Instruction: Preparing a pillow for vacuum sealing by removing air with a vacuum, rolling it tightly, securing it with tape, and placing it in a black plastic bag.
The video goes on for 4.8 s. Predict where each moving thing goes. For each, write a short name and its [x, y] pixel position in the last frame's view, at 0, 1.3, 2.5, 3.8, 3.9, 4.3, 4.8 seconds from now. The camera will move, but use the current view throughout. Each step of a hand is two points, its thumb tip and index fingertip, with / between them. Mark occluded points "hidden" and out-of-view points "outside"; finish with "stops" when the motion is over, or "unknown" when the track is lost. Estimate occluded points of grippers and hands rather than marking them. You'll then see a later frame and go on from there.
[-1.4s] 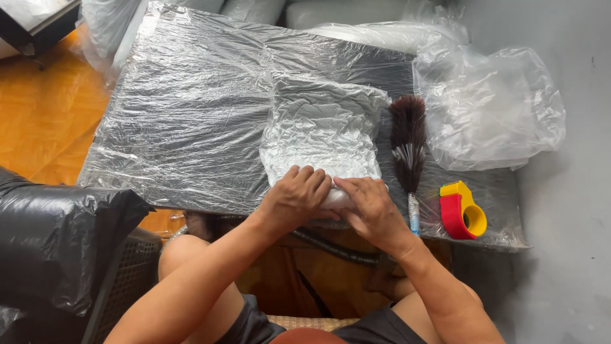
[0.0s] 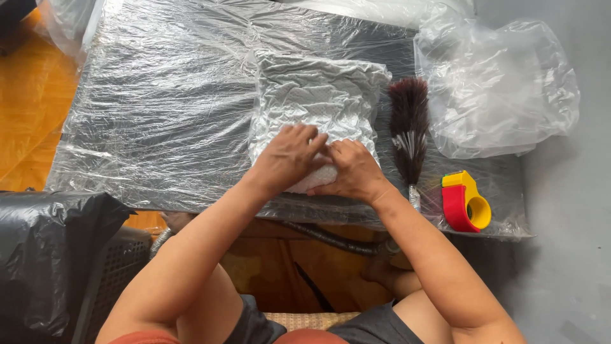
white pillow in clear plastic: [317, 122] [316, 125] [318, 119] [315, 172] [314, 167] [319, 156] [323, 155]
left hand: [327, 162]/[323, 143] [323, 208]/[314, 167] [322, 191]/[324, 137] [325, 245]/[321, 200] [326, 241]/[319, 195] [338, 212]/[317, 171] [346, 178]/[319, 156]
right hand: [309, 193]/[321, 153] [317, 177]/[322, 162] [330, 130]/[329, 133] [335, 245]/[338, 188] [334, 241]/[337, 184] [335, 213]/[332, 159] [338, 192]/[332, 147]

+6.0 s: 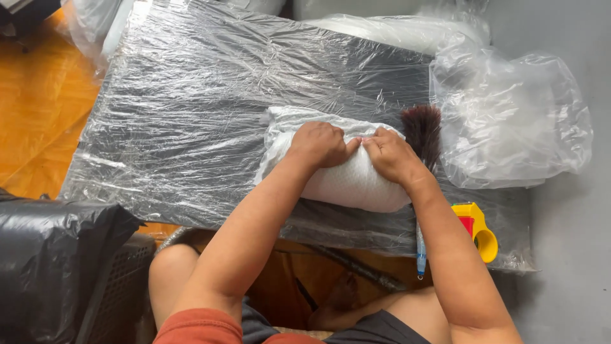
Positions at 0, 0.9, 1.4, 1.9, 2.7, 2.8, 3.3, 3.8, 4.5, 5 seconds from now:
white pillow in clear plastic: [339, 167] [342, 148] [340, 151] [340, 170] [338, 186] [336, 189] [338, 203] [337, 208] [348, 186] [350, 188]
left hand: [359, 138]/[336, 142] [368, 102]/[338, 106] [356, 111]/[336, 112] [338, 153]/[330, 151] [344, 165]/[343, 150] [345, 174]/[343, 152] [343, 250]/[342, 180] [337, 256]/[343, 196] [342, 226]/[365, 197] [341, 224]/[366, 201]
right hand: [362, 139]/[369, 150] [362, 109]/[356, 114] [362, 117]/[363, 123] [361, 150]/[363, 147] [361, 187]/[364, 172] [361, 186]/[365, 174] [348, 215]/[366, 190] [350, 258]/[357, 194] [346, 226]/[366, 189] [353, 230]/[369, 193]

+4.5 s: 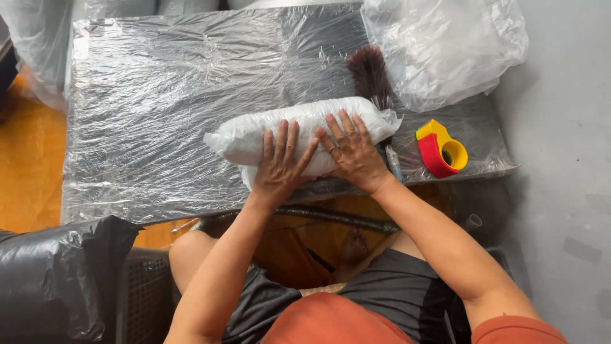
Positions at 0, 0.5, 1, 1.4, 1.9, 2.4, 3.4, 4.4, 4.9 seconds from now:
yellow dispenser with red tape: [440, 149] [440, 149] [440, 149] [440, 149] [440, 149] [440, 149] [459, 119] [312, 140] [319, 139]
left hand: [314, 177]/[319, 139] [314, 177]/[322, 144] [314, 181]/[314, 138] [304, 186]/[308, 132] [314, 181]/[322, 147] [315, 181]/[319, 155] [305, 169]/[318, 155] [309, 182]/[316, 156] [312, 186]/[313, 156]
right hand: [318, 176]/[315, 130] [326, 178]/[317, 133] [319, 174]/[315, 138] [323, 164]/[314, 142] [323, 162]/[314, 140] [326, 179]/[331, 144] [469, 124]/[465, 128] [306, 134]/[308, 147] [320, 128]/[320, 140]

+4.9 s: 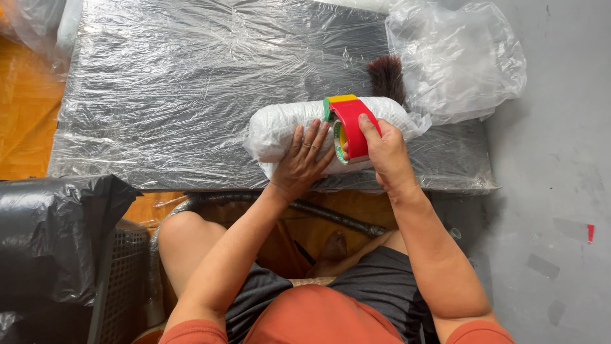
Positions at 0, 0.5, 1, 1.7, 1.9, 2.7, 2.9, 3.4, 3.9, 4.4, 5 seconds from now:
white pillow in clear plastic: [327, 137] [330, 133] [322, 128] [325, 119] [326, 123] [337, 138] [338, 140] [337, 142] [337, 144] [339, 144] [332, 136]
yellow dispenser with red tape: [351, 128] [352, 127] [346, 121] [353, 199] [352, 207] [344, 214] [345, 217] [345, 218] [347, 216] [340, 225] [447, 177]
left hand: [325, 176]/[338, 145] [336, 172]/[325, 134] [325, 171]/[321, 119] [319, 164]/[332, 106] [320, 166]/[335, 113] [328, 162]/[343, 148] [328, 167]/[343, 150] [345, 185]/[345, 154] [342, 185]/[344, 158] [343, 185]/[344, 158] [333, 174]/[339, 137]
right hand: [360, 117]/[354, 129] [359, 116]/[355, 131] [337, 117]/[335, 131] [361, 208]/[351, 213] [363, 212]/[351, 219] [349, 217]/[340, 229] [349, 219]/[340, 231] [348, 221]/[340, 233] [351, 212]/[345, 222] [346, 209]/[339, 220] [438, 181]/[447, 192]

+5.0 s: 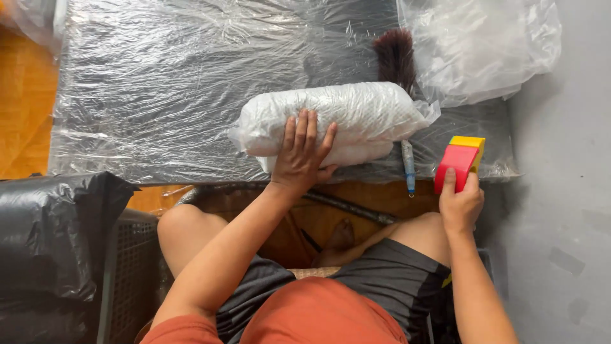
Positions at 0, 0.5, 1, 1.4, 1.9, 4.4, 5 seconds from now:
white pillow in clear plastic: [329, 122] [336, 120] [338, 121] [329, 114] [327, 106] hidden hidden
yellow dispenser with red tape: [459, 163] [457, 135] [458, 146] stops
left hand: [333, 163]/[335, 124] [336, 164]/[337, 121] [335, 162]/[338, 120] [335, 158]/[333, 103] [336, 150]/[330, 91] unknown
right hand: [449, 168]/[459, 180] [442, 144]/[457, 150] [369, 123]/[371, 94] [331, 123]/[339, 80] [329, 152]/[345, 99] [444, 328]/[442, 338] [494, 320]/[484, 338]

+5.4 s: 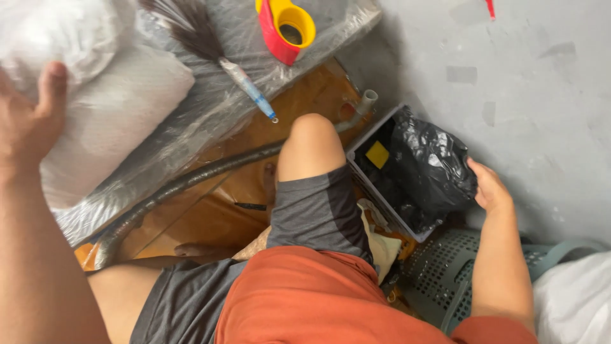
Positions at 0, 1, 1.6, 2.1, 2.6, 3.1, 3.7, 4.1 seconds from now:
black plastic bag: [434, 164] outside [56, 245] [69, 296] [155, 286] [30, 291] [33, 302] [2, 332]
right hand: [467, 156]/[459, 160] [140, 268]/[118, 251] [131, 199]/[137, 190] [146, 314]/[141, 327] [164, 305]/[174, 307] [117, 196]/[103, 170] [68, 301]/[67, 290] [34, 260]/[30, 259]

